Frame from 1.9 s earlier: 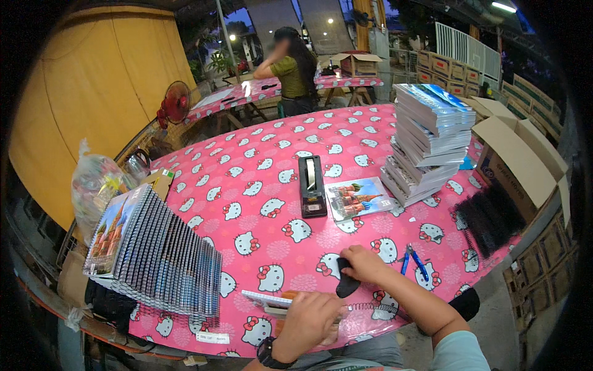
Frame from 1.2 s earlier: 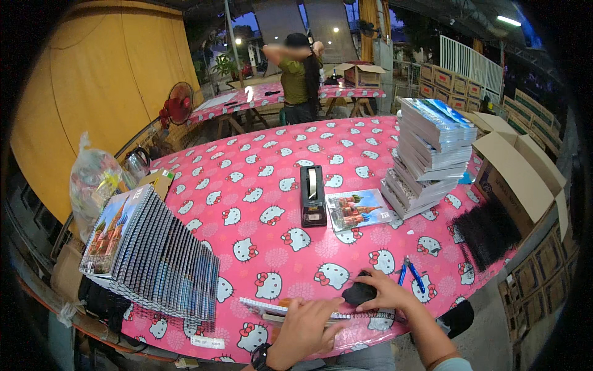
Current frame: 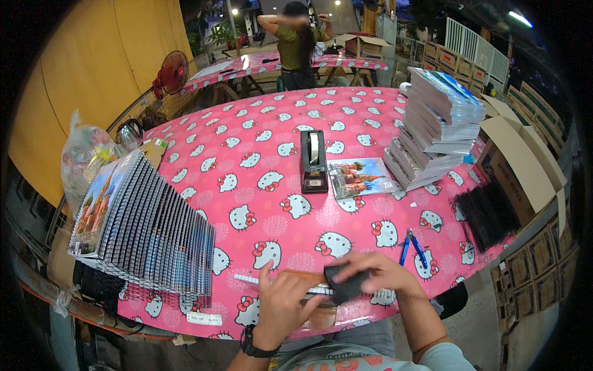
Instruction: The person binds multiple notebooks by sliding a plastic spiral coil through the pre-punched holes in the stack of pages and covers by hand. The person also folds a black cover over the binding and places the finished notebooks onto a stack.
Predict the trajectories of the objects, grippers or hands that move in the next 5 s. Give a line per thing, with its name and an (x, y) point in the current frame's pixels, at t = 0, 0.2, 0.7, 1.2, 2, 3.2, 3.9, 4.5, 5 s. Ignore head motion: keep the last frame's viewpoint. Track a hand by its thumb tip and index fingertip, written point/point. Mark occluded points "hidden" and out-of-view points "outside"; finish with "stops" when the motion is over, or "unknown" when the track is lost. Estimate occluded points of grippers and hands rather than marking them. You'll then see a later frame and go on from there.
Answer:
black curved rubber pad: (347, 283) (350, 290) (332, 286) (313, 272) (301, 261) (288, 267) (328, 244) stops
notebook with cathedral cover: (285, 288) (289, 289) (292, 286) (293, 288) (293, 283) (315, 283) (320, 288) (338, 282) (292, 204)
black spiral coil: (385, 294) (376, 300) (360, 296) (338, 292) (312, 287) (318, 288) (321, 279) (327, 271) (234, 153)
left hand: (323, 296)/(317, 279) (321, 299)/(312, 271) (309, 294)/(294, 266) (287, 292)/(273, 266) (257, 285)/(239, 266) (255, 274)/(250, 258) (312, 286)/(309, 274) (324, 278)/(316, 269) (198, 290)/(173, 261)
right hand: (364, 282)/(341, 270) (359, 292)/(338, 278) (347, 285)/(327, 268) (326, 281)/(310, 264) (309, 277)/(294, 266) (295, 267)/(281, 257) (323, 293)/(321, 270) (330, 277)/(329, 269) (413, 193)/(379, 153)

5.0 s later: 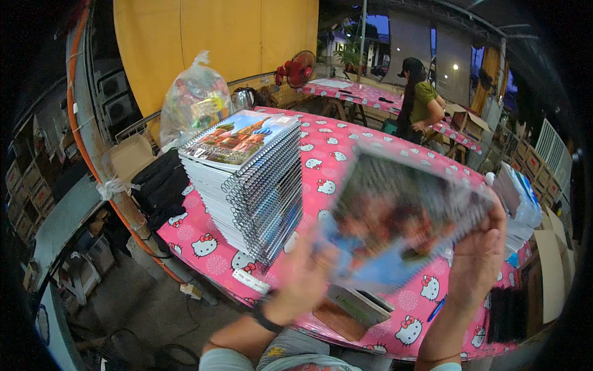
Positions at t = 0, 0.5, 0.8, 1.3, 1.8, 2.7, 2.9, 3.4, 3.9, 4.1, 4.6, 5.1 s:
notebook with cathedral cover: (403, 221) (238, 138) (238, 135) (244, 131) stops
notebook with cathedral cover: (434, 234) (434, 234) (434, 234) (434, 234) (435, 235) (448, 226) (374, 271) (394, 265) (373, 285) (358, 286) stops
black spiral coil: hidden hidden hidden hidden hidden hidden hidden hidden hidden hidden (481, 312) (454, 306)
left hand: (322, 243)/(306, 213) (213, 124)/(210, 122) (209, 121)/(204, 122) (274, 255)/(273, 241) (286, 261)/(284, 252) (320, 269)/(336, 260) (342, 275)/(348, 261) (336, 272)/(336, 256) (327, 269)/(328, 254) (311, 262)/(311, 252) (328, 258)/(327, 261) (323, 248)/(323, 238)
right hand: (491, 227)/(480, 204) (447, 265)/(445, 254) (434, 259)/(430, 256) (411, 246)/(415, 238) (412, 244)/(410, 237) (452, 235)/(460, 221) (355, 316)/(354, 299) (403, 311)/(427, 285) (387, 329)/(393, 313) (444, 311)/(448, 303) (480, 309)/(485, 310) (442, 308)/(449, 297)

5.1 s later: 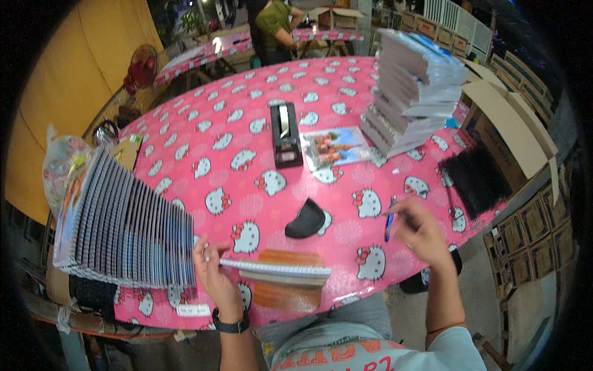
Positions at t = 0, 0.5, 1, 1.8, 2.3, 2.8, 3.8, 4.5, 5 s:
black curved rubber pad: (306, 220) (306, 220) (306, 220) (306, 220) (301, 225) (356, 248) (345, 263) (335, 261) (316, 268)
notebook with cathedral cover: (273, 269) (284, 268) (274, 265) (270, 265) (262, 264) (266, 262) (271, 267) (281, 270) (276, 271)
black spiral coil: (408, 223) (384, 274) (364, 267) (350, 274) (363, 284) (360, 272) (370, 288) (373, 293) (360, 289)
left hand: (213, 248)/(210, 235) (310, 281)/(262, 244) (344, 278)/(332, 266) (339, 284)/(338, 268) (337, 282)/(330, 271) (336, 278)/(331, 269) (311, 280)/(310, 264) (295, 276)/(279, 244) (288, 278)/(270, 239)
right hand: (393, 231)/(396, 213) (375, 260)/(362, 254) (357, 274)/(350, 260) (352, 280)/(339, 253) (302, 240)/(301, 207) (363, 254)/(351, 238) (351, 273)/(334, 253) (337, 270)/(319, 253) (322, 275)/(305, 254)

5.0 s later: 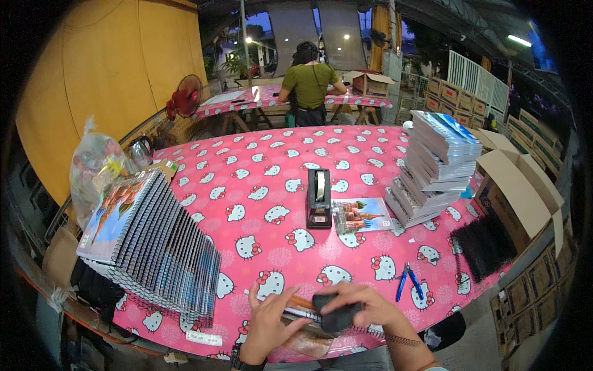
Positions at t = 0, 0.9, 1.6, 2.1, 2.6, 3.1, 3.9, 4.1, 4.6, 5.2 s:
black curved rubber pad: (336, 313) (309, 289) (289, 294) (287, 290) (311, 281) stops
notebook with cathedral cover: (298, 313) (295, 308) (302, 311) (302, 311) (323, 310) (332, 331) (323, 332) (324, 332) (319, 335) (312, 331)
black spiral coil: (371, 332) (331, 315) (322, 317) (316, 316) (326, 308) (328, 323) (327, 315) (328, 315) (326, 307) (315, 293)
left hand: (307, 321)/(298, 287) (269, 299)/(257, 285) (255, 293)/(251, 281) (254, 296)/(251, 283) (301, 302)/(296, 290) (316, 321)/(316, 313) (312, 316)/(306, 312) (311, 315)/(308, 310) (315, 309)/(313, 304) (311, 298)/(292, 285)
right hand: (341, 318)/(326, 302) (312, 300)/(303, 289) (298, 297)/(286, 289) (291, 297)/(284, 282) (320, 324)/(318, 295) (312, 338)/(310, 302) (317, 323)/(317, 308) (314, 323)/(320, 308) (320, 317)/(326, 305) (332, 296)/(334, 286)

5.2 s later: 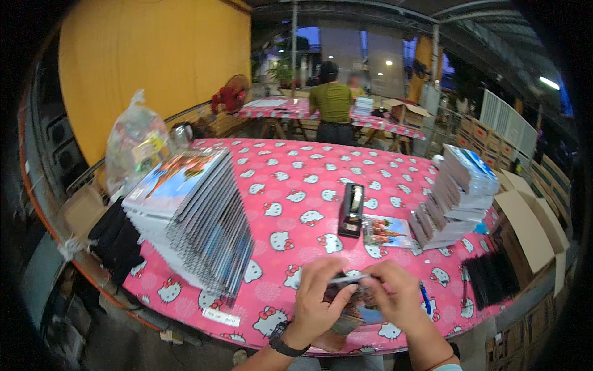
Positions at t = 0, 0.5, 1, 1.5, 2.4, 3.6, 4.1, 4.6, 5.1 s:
notebook with cathedral cover: (357, 299) (258, 209) (175, 177) (175, 183) (176, 176) stops
notebook with cathedral cover: (386, 232) (386, 232) (386, 232) (386, 232) (389, 231) (385, 241) (380, 270) (365, 297) (349, 298)
left hand: (346, 284)/(335, 268) (206, 228)/(170, 157) (125, 185)/(124, 175) (118, 189)/(130, 183) (155, 315)/(131, 292) (319, 307)/(308, 270) (345, 268)/(341, 257) (330, 286)/(327, 275) (309, 278)/(309, 271)
right hand: (367, 281)/(370, 272) (261, 139)/(260, 126) (231, 126)/(229, 125) (229, 144)/(220, 147) (384, 245)/(382, 241) (391, 235)/(390, 226) (416, 287)/(427, 270) (391, 322)/(394, 315) (387, 302)/(385, 297)

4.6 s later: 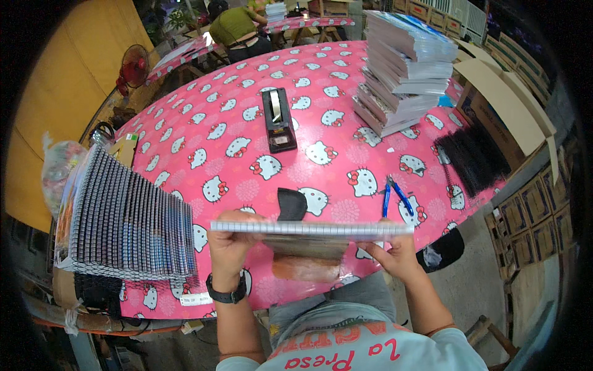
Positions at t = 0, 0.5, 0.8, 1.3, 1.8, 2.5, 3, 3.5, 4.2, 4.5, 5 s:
black curved rubber pad: (291, 204) (291, 204) (291, 204) (291, 204) (291, 204) (291, 204) (291, 204) (291, 204) (280, 212) (294, 215) (338, 220)
notebook with cathedral cover: (312, 232) (295, 237) (290, 236) (296, 237) (285, 241) (253, 246) (254, 246) (255, 248) (244, 249) stops
black spiral coil: hidden hidden hidden (451, 169) (448, 164) (386, 210) (339, 238) (337, 248) (336, 251) (329, 249) (350, 231)
left hand: (262, 233)/(251, 223) (240, 231)/(241, 220) (247, 225)/(250, 219) (243, 221)/(251, 216) (239, 225)/(245, 232) (281, 251)/(255, 222) (306, 256)/(302, 243) (308, 258)/(301, 246) (318, 257)/(313, 242) (313, 255)/(307, 246) (310, 250)/(305, 241)
right hand: (363, 247)/(364, 238) (346, 227)/(343, 219) (345, 225)/(331, 229) (456, 159)/(458, 154) (456, 163)/(457, 160) (382, 210)/(371, 191) (333, 246)/(326, 235) (330, 259)/(322, 247) (288, 227)/(277, 198) (297, 224)/(291, 206) (366, 206)/(328, 212)

